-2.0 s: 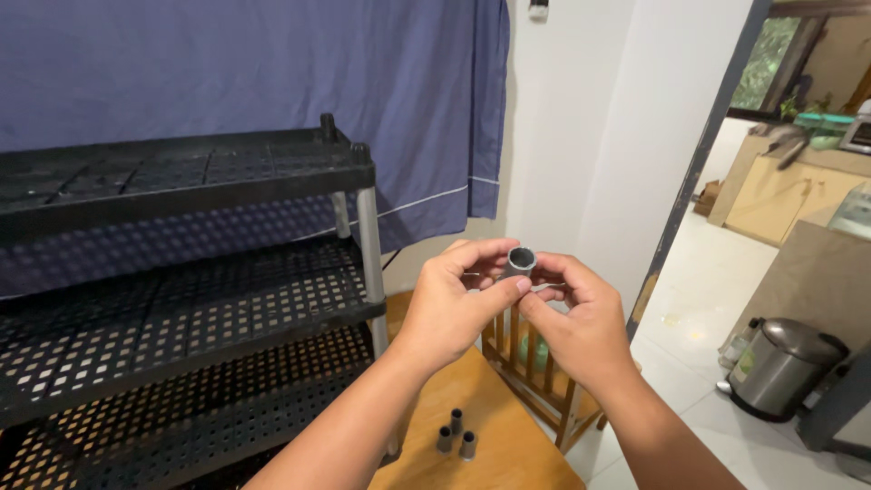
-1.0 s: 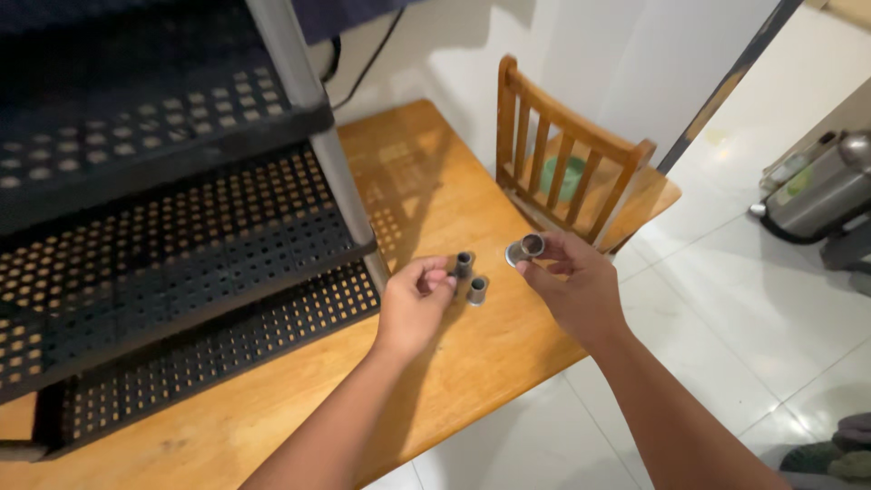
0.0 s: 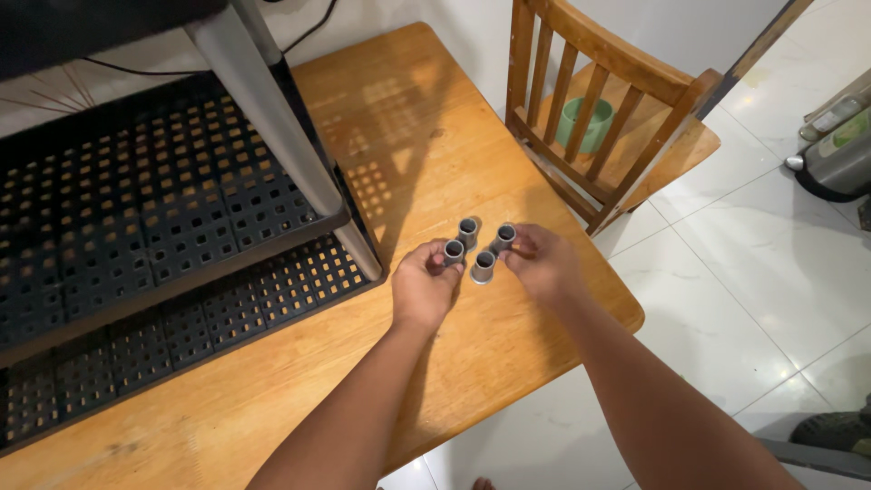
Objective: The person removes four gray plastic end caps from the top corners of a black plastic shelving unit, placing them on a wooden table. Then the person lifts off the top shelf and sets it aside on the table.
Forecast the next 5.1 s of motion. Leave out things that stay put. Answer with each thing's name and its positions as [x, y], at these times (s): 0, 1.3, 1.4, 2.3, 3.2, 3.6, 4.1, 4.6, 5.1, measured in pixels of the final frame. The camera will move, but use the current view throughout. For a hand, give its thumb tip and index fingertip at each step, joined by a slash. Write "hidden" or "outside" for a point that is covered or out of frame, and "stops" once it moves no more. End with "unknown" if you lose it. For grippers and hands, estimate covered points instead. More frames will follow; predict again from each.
gray plastic end cap: [453, 253] outside outside hidden hidden hidden hidden hidden hidden
black perforated plastic shelf: [82, 20] [82, 20] [82, 20] [82, 20] outside outside outside outside hidden

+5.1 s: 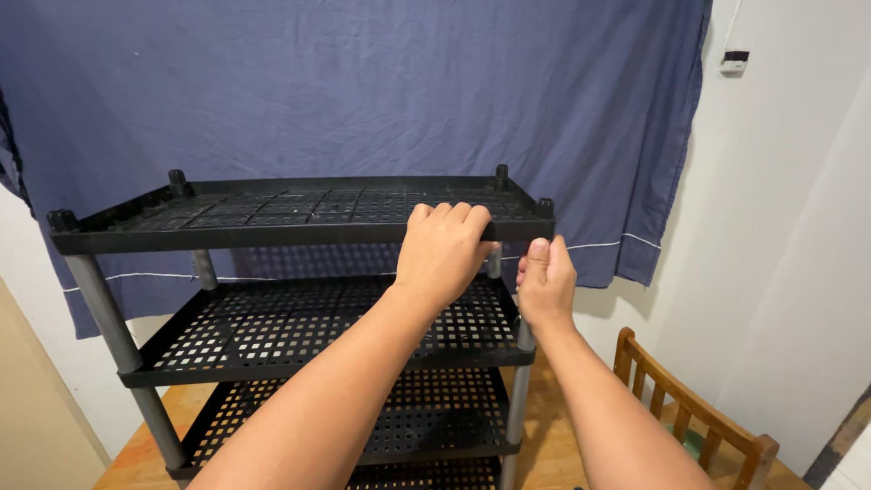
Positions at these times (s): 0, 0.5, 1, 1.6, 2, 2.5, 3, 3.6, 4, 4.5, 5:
black perforated plastic shelf: [320, 212] [322, 212] [319, 214] [326, 212] [325, 208] [325, 210] [352, 210] stops
left hand: [495, 246]/[479, 231] [496, 247]/[480, 231] [494, 244]/[478, 228] [501, 234]/[483, 218] [494, 235]/[485, 208] [436, 236]/[426, 204] [326, 248]/[311, 213] [120, 268]/[111, 229] [22, 295]/[55, 230] outside/[61, 217] [3, 257]/[68, 216]
right hand: [537, 237]/[531, 257] [538, 236]/[530, 255] [532, 238]/[520, 243] [538, 227]/[530, 257] [532, 236]/[531, 239] [542, 230]/[558, 220] [488, 236]/[493, 216] [325, 257]/[326, 231] [256, 274]/[260, 243] [245, 279]/[249, 249] [213, 277]/[215, 248]

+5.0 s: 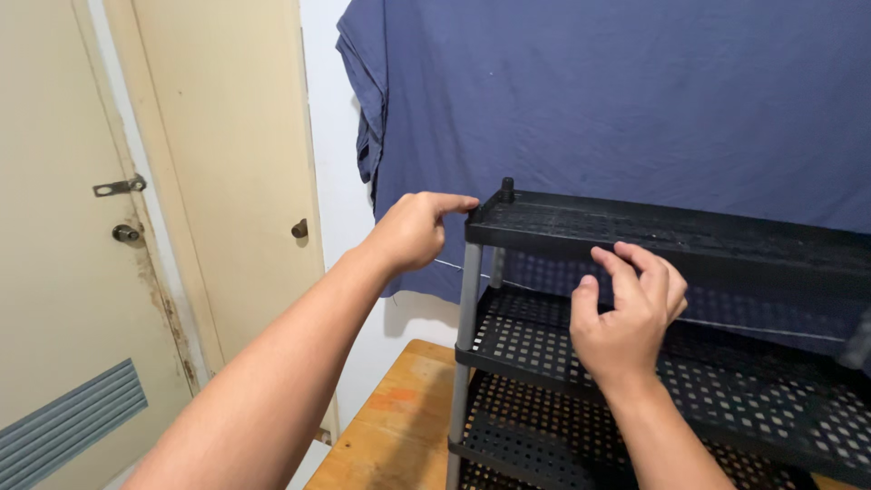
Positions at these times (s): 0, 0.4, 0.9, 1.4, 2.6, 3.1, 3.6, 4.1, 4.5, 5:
black perforated plastic shelf: [680, 237] [680, 237] [680, 237] [663, 236] [656, 233] [659, 235] [660, 233] [669, 233] [683, 238] [690, 237]
left hand: [431, 225]/[473, 200] [430, 221]/[478, 198] [452, 215]/[473, 202] [471, 213]/[474, 199] [477, 210]/[479, 202] [479, 202]/[482, 197] [479, 199]/[481, 192] [477, 195]/[481, 190] [474, 194]/[477, 182] [539, 219]/[541, 204]
right hand: [585, 282]/[595, 256] [572, 282]/[583, 257] [548, 283]/[553, 270] [479, 249]/[464, 261] [476, 235]/[456, 259] [477, 237]/[459, 261] [473, 241]/[460, 255] [473, 243]/[459, 250] [497, 255]/[492, 245] [609, 282]/[606, 267]

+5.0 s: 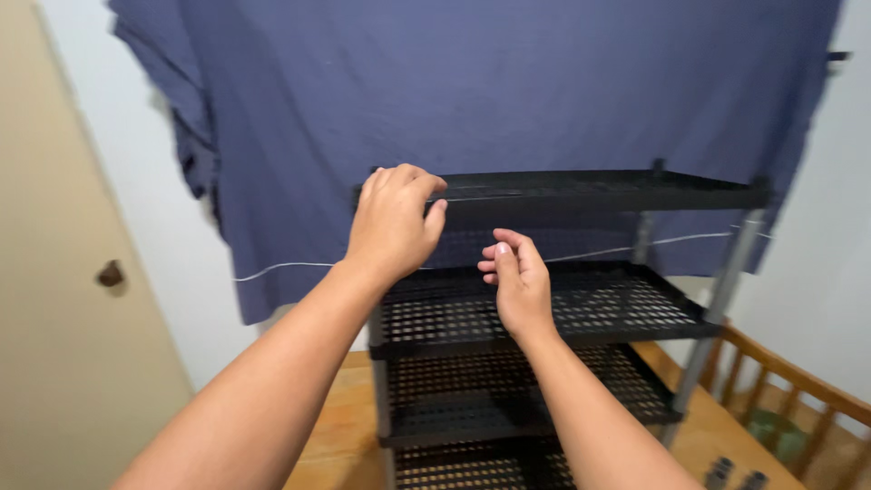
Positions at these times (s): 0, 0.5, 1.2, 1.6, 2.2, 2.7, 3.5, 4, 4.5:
black perforated plastic shelf: [551, 191] [551, 191] [551, 191] [579, 192] [588, 198] [586, 195] [580, 198] [576, 197] [546, 203]
left hand: [442, 202]/[439, 188] [584, 215]/[579, 194] [737, 214]/[718, 191] [817, 194]/[766, 196] [802, 188]/[758, 194] [795, 187]/[754, 195] [798, 185]/[758, 194] [807, 187]/[765, 191] [762, 186]/[723, 188]
right hand: [503, 245]/[495, 234] [669, 241]/[654, 229] [796, 215]/[780, 216] [738, 211]/[720, 212] [662, 200]/[639, 199] [648, 190]/[630, 191] [640, 192]/[626, 195] [661, 197]/[642, 199] [733, 163]/[729, 158]

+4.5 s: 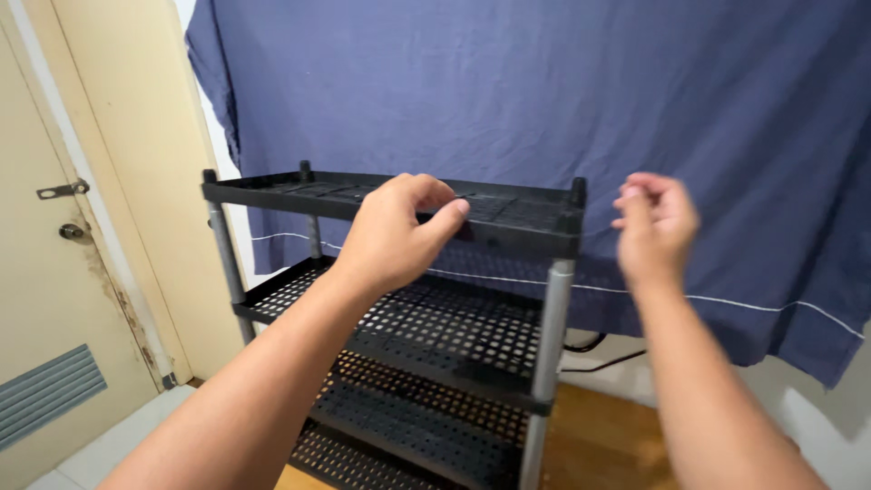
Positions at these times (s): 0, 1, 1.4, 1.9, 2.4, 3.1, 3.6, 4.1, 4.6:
black perforated plastic shelf: [395, 203] [395, 203] [395, 203] [395, 203] [395, 203] [395, 203] [395, 203] [395, 224] [388, 221]
left hand: [462, 204]/[448, 203] [149, 208]/[160, 211] [122, 195]/[135, 198] [115, 182]/[134, 181] [134, 175]/[153, 174] [195, 161]/[210, 162] [271, 169]/[288, 167] [322, 175]/[333, 190] [313, 162]/[322, 175]
right hand: [632, 187]/[634, 180] [326, 198]/[322, 195] [248, 200]/[247, 194] [222, 190]/[223, 184] [176, 183]/[178, 173] [234, 200]/[243, 197] [320, 203]/[337, 202] [336, 201]/[356, 205] [330, 197]/[348, 208]

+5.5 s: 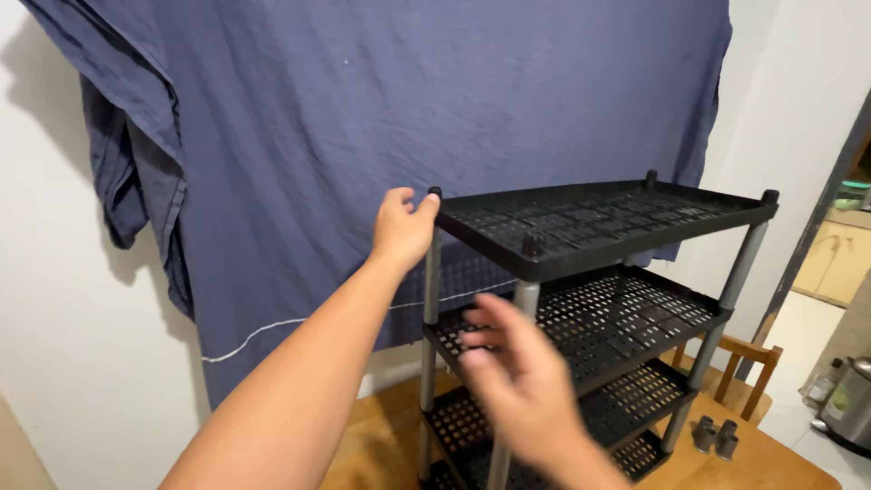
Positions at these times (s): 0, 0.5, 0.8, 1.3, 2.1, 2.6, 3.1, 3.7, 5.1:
black perforated plastic shelf: [592, 220] [592, 220] [592, 220] [586, 209] [576, 210] [576, 209] [579, 204] [592, 187] [605, 260]
left hand: [434, 194]/[410, 190] [487, 256]/[481, 268] [505, 249]/[514, 268] [500, 225]/[511, 252] [470, 232]/[481, 250] [472, 234]/[482, 249] [484, 221]/[485, 248] [508, 195]/[493, 231] [660, 273]/[641, 250]
right hand: [473, 355]/[482, 300] [742, 297]/[740, 277] [802, 255]/[799, 247] [786, 195]/[754, 206] [758, 181]/[732, 206] [753, 183]/[734, 201] [758, 176]/[735, 198] [778, 162]/[749, 182] [733, 320]/[709, 302]

